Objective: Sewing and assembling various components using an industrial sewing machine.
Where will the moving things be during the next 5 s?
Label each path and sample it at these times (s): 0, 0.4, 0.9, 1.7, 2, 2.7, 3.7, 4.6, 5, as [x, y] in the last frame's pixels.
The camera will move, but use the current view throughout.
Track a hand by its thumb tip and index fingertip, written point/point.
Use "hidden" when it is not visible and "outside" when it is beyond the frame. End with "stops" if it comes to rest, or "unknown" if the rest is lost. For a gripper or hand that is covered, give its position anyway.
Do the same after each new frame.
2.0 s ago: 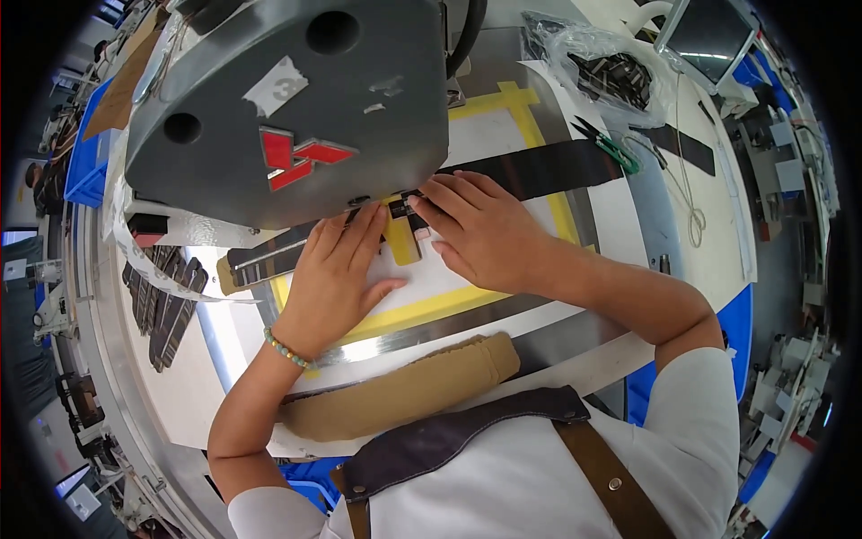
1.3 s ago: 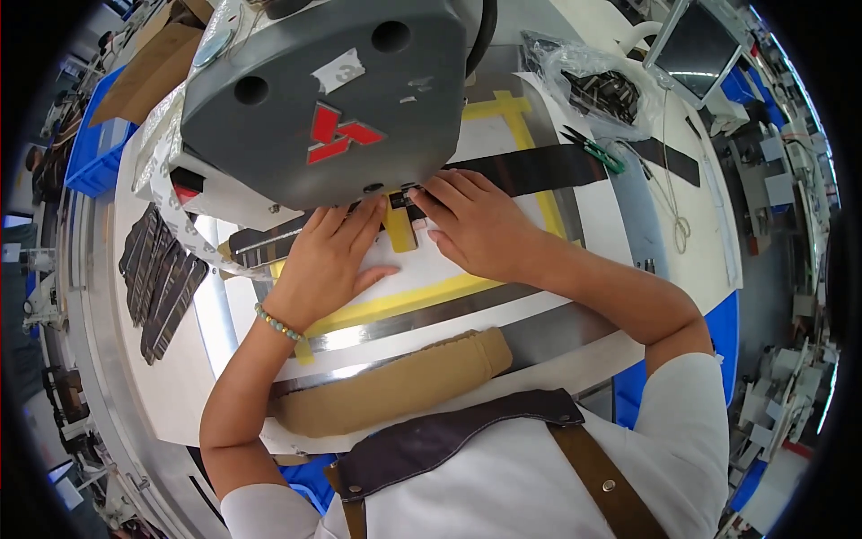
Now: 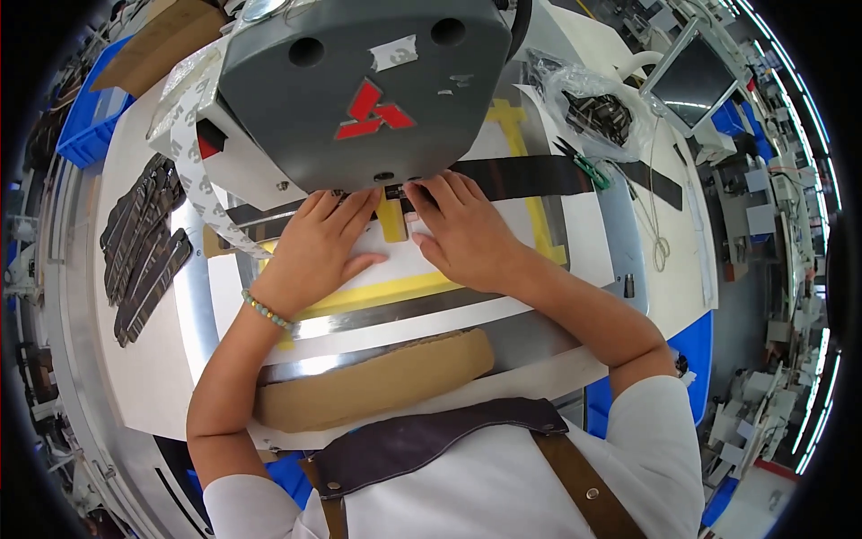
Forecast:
left hand: [377, 259]/[375, 188] [374, 250]/[370, 187] [361, 236]/[356, 187] [360, 248]/[369, 186] [359, 250]/[368, 188] [581, 513]/[630, 495] unknown
right hand: [422, 239]/[416, 189] [421, 225]/[415, 182] [439, 201]/[425, 170] [407, 232]/[405, 190] [414, 226]/[417, 182] [422, 228]/[420, 182] [435, 214]/[429, 169] [425, 226]/[420, 179] [425, 226]/[420, 180]

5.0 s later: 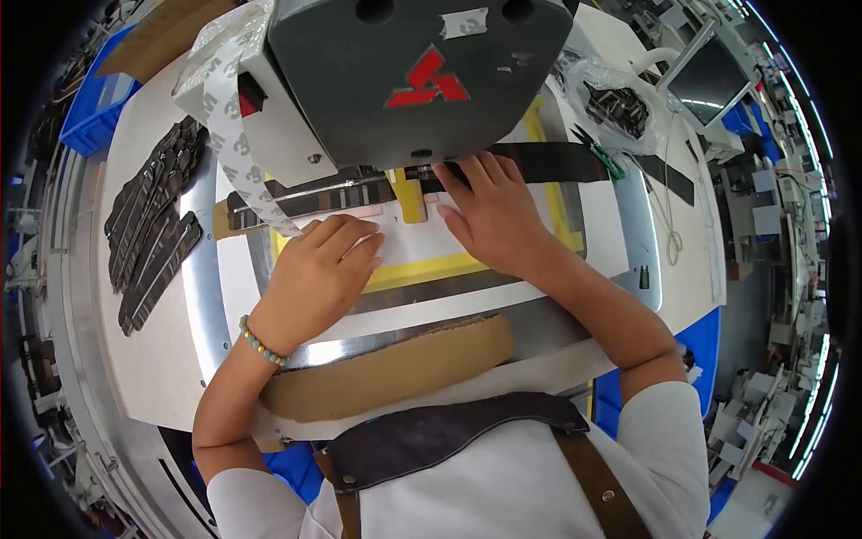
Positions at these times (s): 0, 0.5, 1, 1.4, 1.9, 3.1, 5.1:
long dark fabric strip with striped zipper panel: [424, 177] [426, 175] [425, 173] [425, 173] [425, 177] [422, 175] [452, 303]
green-handled thread snips: [599, 152] [599, 152] [599, 152] [599, 152] [599, 152] [599, 152] [563, 160]
left hand: [375, 265]/[380, 243] [369, 255]/[376, 242] [371, 258]/[380, 245] [373, 258]/[382, 248] [376, 258]/[378, 249] [339, 201]/[336, 173] [438, 295]/[428, 275]
right hand: [446, 212]/[442, 165] [447, 207]/[444, 165] [445, 203]/[444, 162] [446, 200]/[443, 161] [444, 211]/[444, 164] [442, 215]/[442, 164] [566, 174]/[552, 153]

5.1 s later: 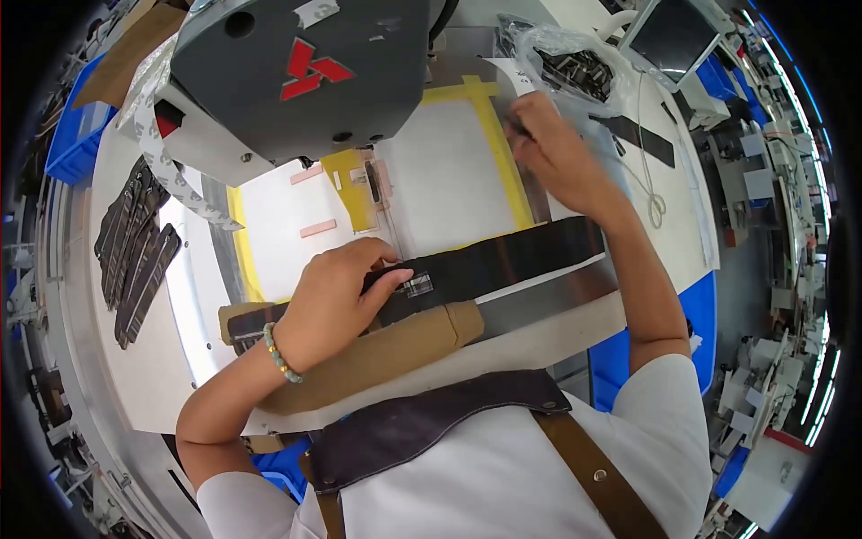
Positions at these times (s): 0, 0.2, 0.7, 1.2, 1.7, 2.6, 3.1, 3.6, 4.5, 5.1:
long dark fabric strip with striped zipper panel: [416, 284] [426, 280] [410, 268] [414, 226] [414, 214] hidden [161, 320] [203, 275] [201, 229] [200, 226]
green-handled thread snips: [519, 128] [526, 131] [542, 139] [558, 147] stops
left hand: [401, 277]/[390, 258] [406, 279]/[404, 259] [384, 272]/[392, 251] [389, 233]/[389, 218] [380, 210]/[391, 222] unknown
right hand: [526, 143]/[509, 124] [416, 216]/[402, 212] [450, 189]/[466, 176] [421, 253]/[417, 278] [415, 236]/[414, 255] [350, 428]/[346, 420] [378, 309]/[392, 329] [355, 265]/[372, 276] [427, 185]/[417, 145] [406, 236]/[380, 198]

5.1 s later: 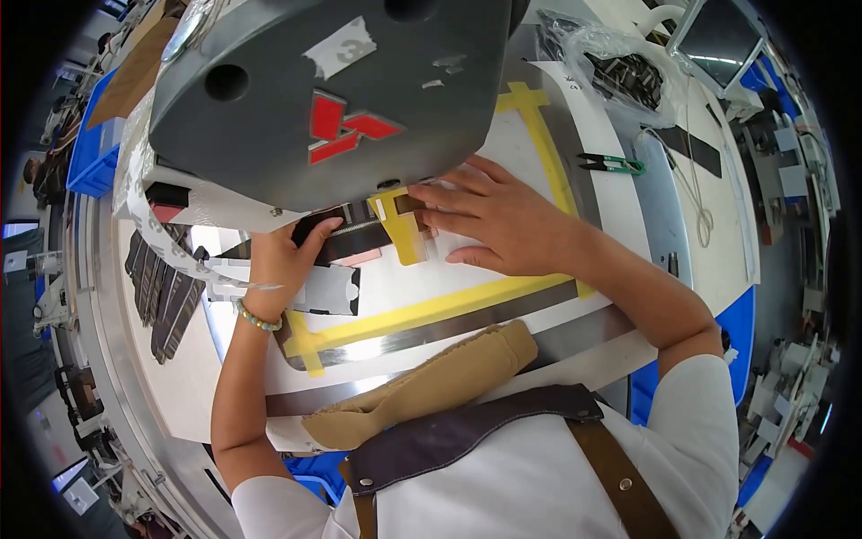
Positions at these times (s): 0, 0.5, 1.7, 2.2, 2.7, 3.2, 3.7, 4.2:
long dark fabric strip with striped zipper panel: [234, 253] [234, 263] [245, 252] [247, 254] [251, 263] [250, 263] [245, 273] [261, 254]
left hand: [330, 222]/[322, 204] [315, 236]/[307, 212] [329, 216]/[325, 204] [330, 221]/[325, 209] [329, 224]/[323, 213] [324, 226]/[322, 213] [331, 258]/[337, 230] [363, 284]/[357, 229]

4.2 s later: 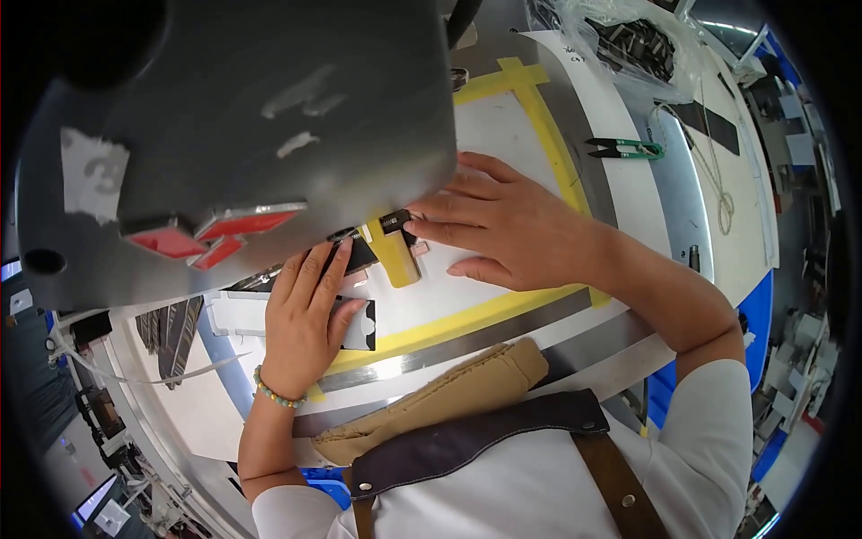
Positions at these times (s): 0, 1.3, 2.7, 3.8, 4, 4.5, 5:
long dark fabric strip with striped zipper panel: [242, 286] [228, 284] [253, 263] [220, 307] stops
small dark striped fabric tab: hidden hidden hidden [623, 47] [495, 200] [418, 257] [424, 259]
left hand: [356, 300]/[342, 242] [365, 304]/[350, 239] [271, 320]/[248, 283] [380, 342]/[374, 303] [415, 306]/[433, 281] [392, 263]/[393, 260] [399, 263]/[408, 259]
right hand: [454, 271]/[420, 229] [459, 277]/[428, 244] [647, 139]/[632, 115] [631, 76]/[624, 71] [519, 210]/[510, 199] [449, 258]/[436, 243] [433, 271]/[425, 253]

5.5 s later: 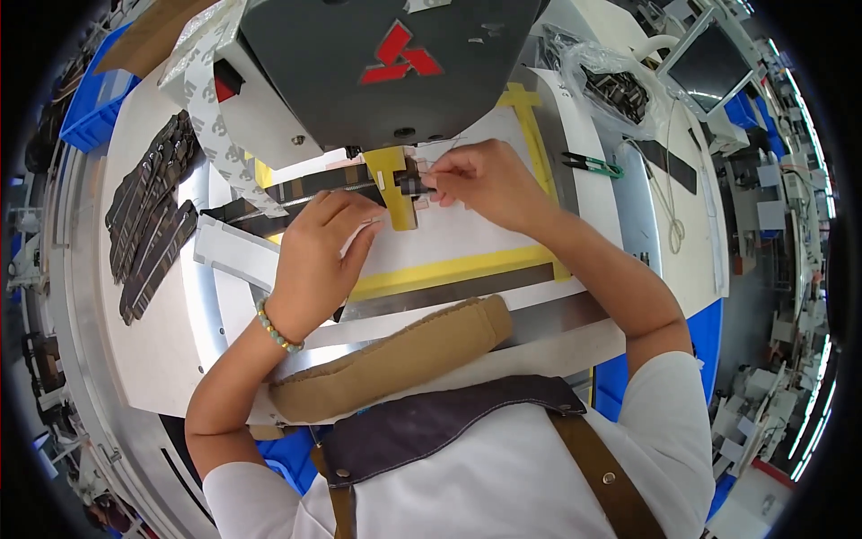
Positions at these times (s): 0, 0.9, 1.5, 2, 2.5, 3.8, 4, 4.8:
long dark fabric strip with striped zipper panel: [222, 214] [226, 214] [236, 207] [232, 212] [233, 211] [235, 187] [233, 185] [247, 202]
small dark striped fabric tab: [416, 185] [404, 178] [408, 181] [399, 182] [400, 182] [417, 167] [417, 166] [408, 175]
left hand: [375, 227]/[375, 204] [389, 244]/[395, 186] [388, 244]/[394, 189] [385, 238]/[395, 183] [380, 240]/[388, 188] [391, 209]/[399, 157] [391, 204]/[396, 155] [377, 236]/[391, 181]
right hand: [427, 184]/[429, 188] [435, 218]/[415, 187] [444, 205]/[429, 167] [432, 226]/[420, 178] [428, 234]/[421, 184] [444, 202]/[440, 145] [444, 199]/[439, 144] [465, 215]/[452, 171]

